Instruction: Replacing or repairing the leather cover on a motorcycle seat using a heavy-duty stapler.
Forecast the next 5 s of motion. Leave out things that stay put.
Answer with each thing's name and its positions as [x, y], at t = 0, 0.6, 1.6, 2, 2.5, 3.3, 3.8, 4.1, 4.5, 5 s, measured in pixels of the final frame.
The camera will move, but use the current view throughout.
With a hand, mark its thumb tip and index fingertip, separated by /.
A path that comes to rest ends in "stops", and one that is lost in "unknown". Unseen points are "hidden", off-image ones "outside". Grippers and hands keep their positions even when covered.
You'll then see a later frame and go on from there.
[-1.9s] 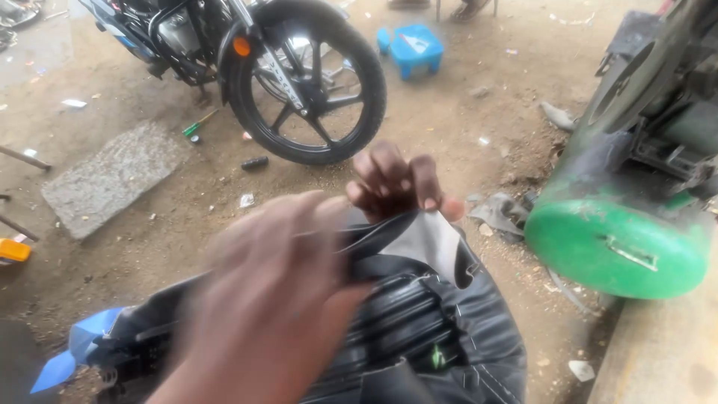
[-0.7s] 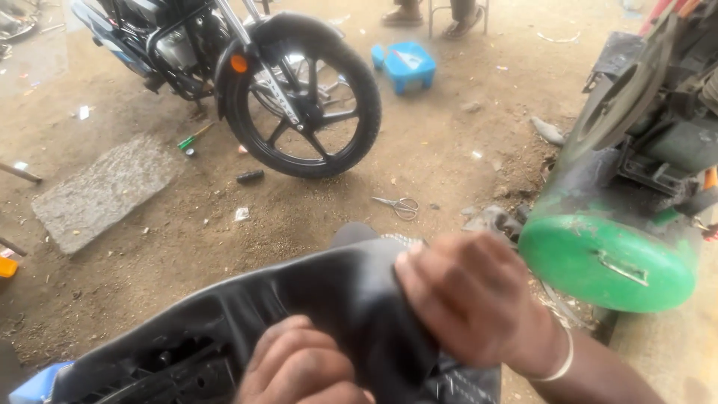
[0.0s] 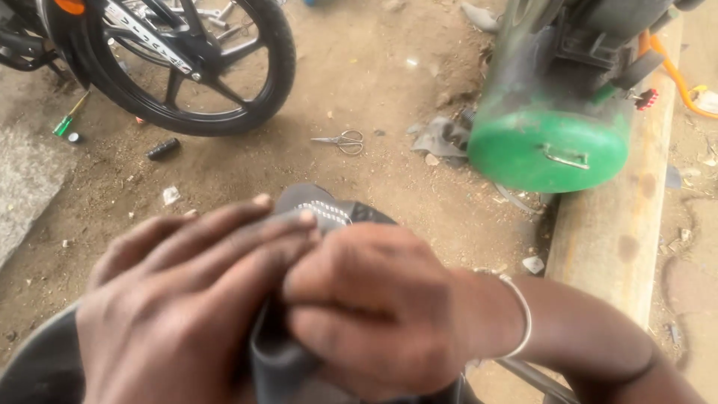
motorcycle seat with black and blue cover: [236, 370] [263, 286] [296, 258] [290, 267] [289, 259] [260, 265] [257, 277] [256, 283] [255, 292] [215, 305]
silver heavy-duty staple gun: hidden hidden hidden hidden hidden [448, 249] [424, 249] [411, 247] [474, 250] [415, 247]
left hand: [293, 264]/[301, 235] [342, 251]/[335, 250] [316, 249]/[322, 270] [306, 257]/[304, 278] [284, 267]/[283, 288] [324, 280]/[316, 283] unknown
right hand: [292, 343]/[291, 307] [348, 254]/[354, 197] [372, 230]/[381, 225] [375, 262]/[385, 252] unknown

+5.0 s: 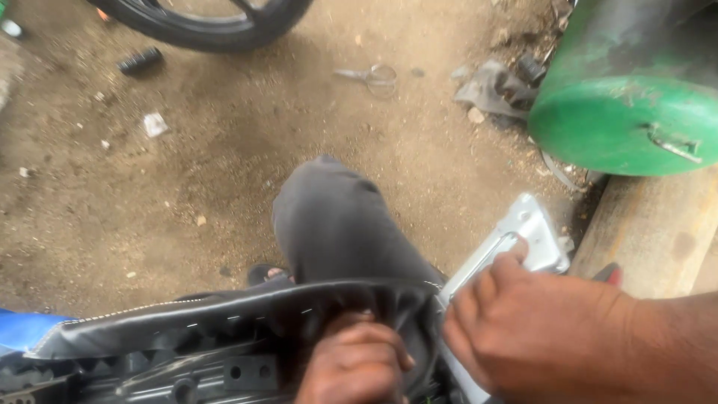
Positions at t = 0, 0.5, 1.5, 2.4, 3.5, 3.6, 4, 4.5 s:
motorcycle seat with black and blue cover: [219, 365] [230, 352] [180, 378] outside outside outside [185, 390] [197, 380]
silver heavy-duty staple gun: [505, 286] [505, 298] [467, 292] [445, 296] [433, 321] [416, 315] [405, 291] [418, 286]
left hand: outside/[384, 396] [385, 393]/[386, 388] [398, 380]/[395, 371] [397, 396]/[407, 371] [358, 387]/[364, 361] [367, 378]/[360, 362] [364, 387]/[363, 364] [352, 376]/[352, 353]
right hand: [515, 345]/[496, 297] [520, 343]/[493, 307] [469, 329]/[459, 299] [453, 349]/[441, 309] [454, 357]/[427, 321] [445, 357]/[413, 313] [392, 352]/[399, 303] [411, 349]/[388, 303]

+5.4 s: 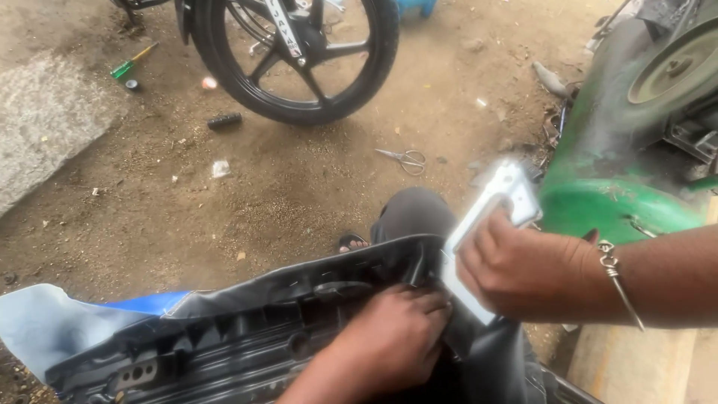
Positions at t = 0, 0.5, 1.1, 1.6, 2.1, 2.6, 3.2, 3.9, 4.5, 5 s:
motorcycle seat with black and blue cover: [269, 353] [281, 353] [273, 356] [295, 341] [287, 350] [289, 352] [296, 352] [305, 355] [297, 372] [295, 381]
silver heavy-duty staple gun: [490, 238] [514, 250] [468, 243] [488, 272] [453, 232] [449, 241] [448, 210] [497, 250] [451, 213] [445, 202]
left hand: [437, 339]/[440, 322] [434, 338]/[440, 321] [427, 353]/[417, 338] [415, 274]/[390, 272] [407, 282]/[396, 273] [399, 270]/[384, 275] [420, 289]/[397, 254] [422, 264]/[394, 245] [389, 259]/[375, 195] [464, 289]/[397, 197]
right hand: [491, 279]/[491, 238] [520, 270]/[508, 249] [445, 273]/[456, 248] [509, 291]/[493, 275] [460, 259]/[454, 236] [463, 255]/[447, 237] [440, 262]/[440, 220] [525, 277]/[503, 260] [450, 228]/[458, 218] [450, 262]/[450, 213]

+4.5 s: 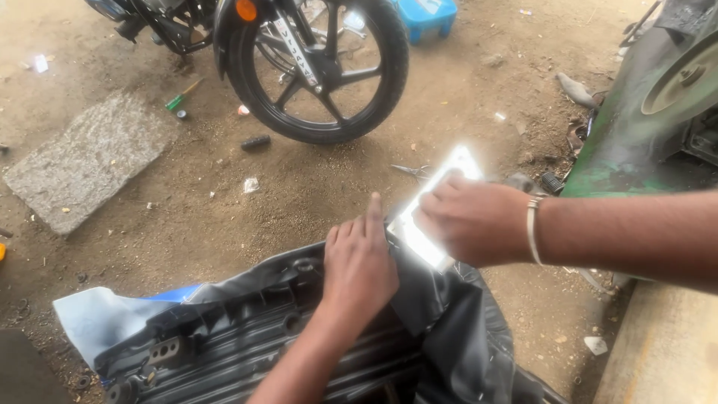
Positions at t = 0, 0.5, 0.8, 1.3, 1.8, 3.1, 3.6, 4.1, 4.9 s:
motorcycle seat with black and blue cover: [292, 348] [285, 350] [293, 334] [303, 326] [302, 376] [273, 357] [294, 317] [376, 348] [269, 267]
silver heavy-duty staple gun: [438, 210] [431, 199] [443, 211] [550, 315] [523, 357] [526, 359] [499, 259] hidden hidden
left hand: [381, 252]/[368, 194] [441, 277]/[385, 195] [448, 285]/[389, 195] [402, 252]/[401, 238] [403, 253]/[400, 245] outside/[238, 364] outside outside [135, 238]/[114, 241]
right hand: [435, 223]/[445, 215] [434, 255]/[436, 210] [439, 245]/[450, 222] [568, 347]/[547, 307] [534, 391]/[514, 341] [519, 392]/[512, 348] [470, 291]/[473, 283] unknown

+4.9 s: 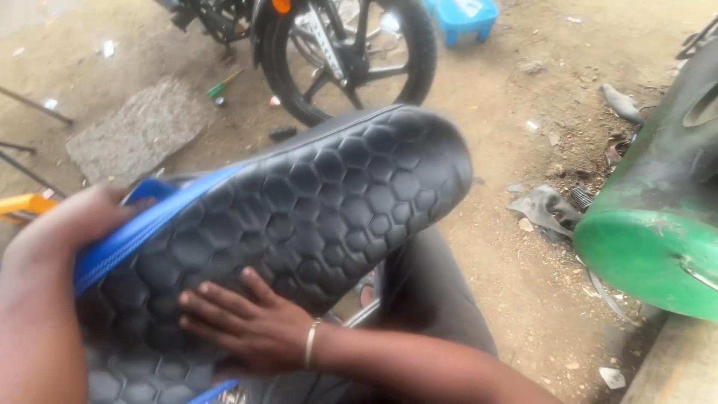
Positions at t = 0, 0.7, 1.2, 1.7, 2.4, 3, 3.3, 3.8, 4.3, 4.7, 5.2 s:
motorcycle seat with black and blue cover: [264, 252] [268, 231] [266, 250] [323, 244] [331, 222] [329, 221] [330, 220] [321, 280] [300, 273] [294, 252] [303, 236]
left hand: [152, 207]/[137, 207] [164, 210]/[156, 206] [169, 220]/[153, 218] [233, 181]/[221, 180] [259, 149]/[240, 153] [268, 150]/[241, 152] [264, 152]/[239, 156] [292, 219]/[271, 202] [301, 241]/[280, 210] [278, 182]/[268, 188] [262, 151]/[249, 157]
right hand: [230, 369]/[199, 313] [519, 132]/[497, 137] [277, 247]/[298, 185] [257, 193]/[248, 119] [319, 321]/[294, 274] [343, 293]/[382, 231] [334, 302]/[361, 243] [306, 209]/[289, 154] [330, 212]/[326, 191] [302, 180]/[294, 178] [288, 144]/[288, 146]

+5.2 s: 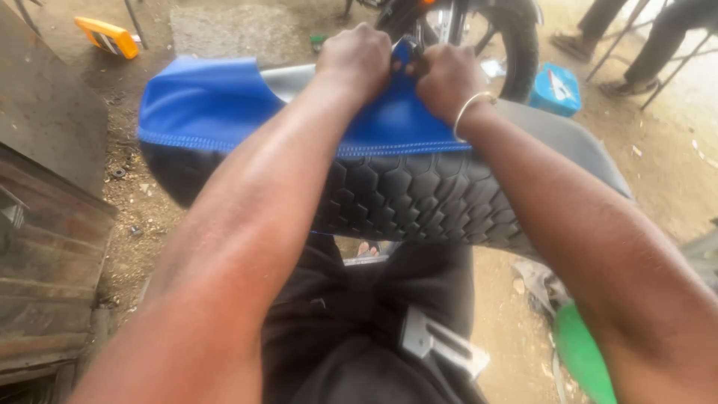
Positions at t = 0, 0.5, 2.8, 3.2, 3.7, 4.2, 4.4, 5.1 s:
motorcycle seat with black and blue cover: [376, 157] [332, 204] hidden [379, 252] [367, 260] [373, 242] [366, 236] [397, 219]
silver heavy-duty staple gun: [443, 343] [443, 343] [430, 359] [437, 348] [445, 346] [451, 377] [465, 382] [465, 382]
left hand: [392, 63]/[376, 64] [363, 278]/[361, 274] unknown
right hand: [417, 69]/[414, 73] [413, 280]/[411, 252] [441, 350]/[436, 338] [432, 332]/[435, 332] [439, 341]/[439, 335] [459, 386]/[453, 335] [458, 335]/[447, 299] [466, 302]/[470, 286]

